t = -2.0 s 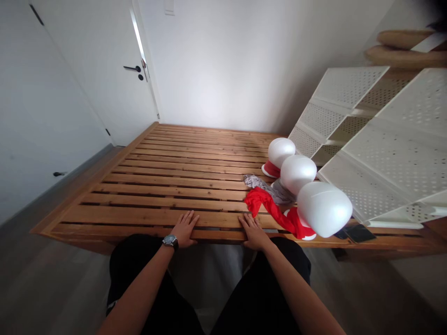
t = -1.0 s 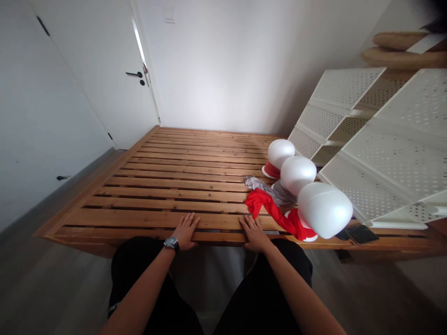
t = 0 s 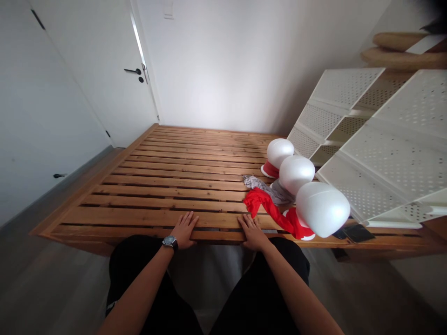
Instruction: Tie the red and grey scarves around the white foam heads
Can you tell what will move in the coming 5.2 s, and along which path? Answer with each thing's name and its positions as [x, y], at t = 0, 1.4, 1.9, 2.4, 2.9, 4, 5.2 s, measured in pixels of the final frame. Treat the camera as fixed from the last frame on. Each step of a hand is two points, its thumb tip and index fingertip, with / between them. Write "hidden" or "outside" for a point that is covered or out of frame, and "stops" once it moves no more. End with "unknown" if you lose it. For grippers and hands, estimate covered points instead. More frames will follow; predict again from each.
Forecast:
white foam head: [321, 209] [321, 209] [321, 209] [321, 209] [321, 209] [317, 210] [226, 194]
bright red scarf: [272, 211] [272, 211] [272, 211] [272, 211] [272, 211] [272, 211] [219, 214]
left hand: [195, 243]/[198, 217] [194, 243]/[198, 217] [194, 243]/[198, 217] [194, 243]/[198, 217] [195, 243]/[198, 217] [197, 240]/[198, 223] [226, 221]/[211, 208]
right hand: [244, 244]/[239, 218] [244, 245]/[239, 218] [244, 245]/[239, 218] [244, 245]/[239, 218] [244, 244]/[239, 218] [312, 201]/[332, 187] [216, 190]/[234, 166]

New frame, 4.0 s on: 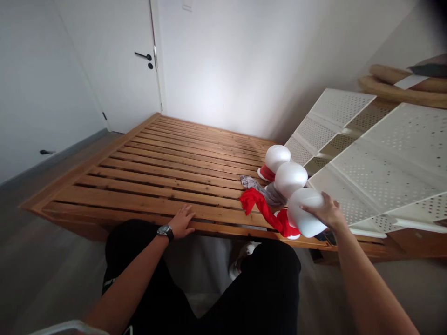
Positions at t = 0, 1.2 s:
white foam head: [306, 212] [227, 188]
bright red scarf: [265, 211] [217, 207]
left hand: [193, 230]/[195, 214] [224, 214]/[211, 201]
right hand: [303, 203]/[321, 193] [221, 183]/[240, 163]

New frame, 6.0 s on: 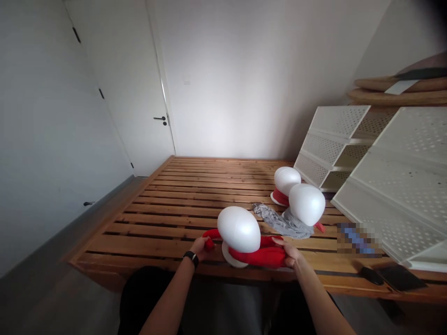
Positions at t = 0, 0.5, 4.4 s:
bright red scarf: [260, 255] [271, 248] [235, 192]
left hand: [211, 237]/[210, 237] [194, 227]/[193, 227] [185, 259]/[185, 239]

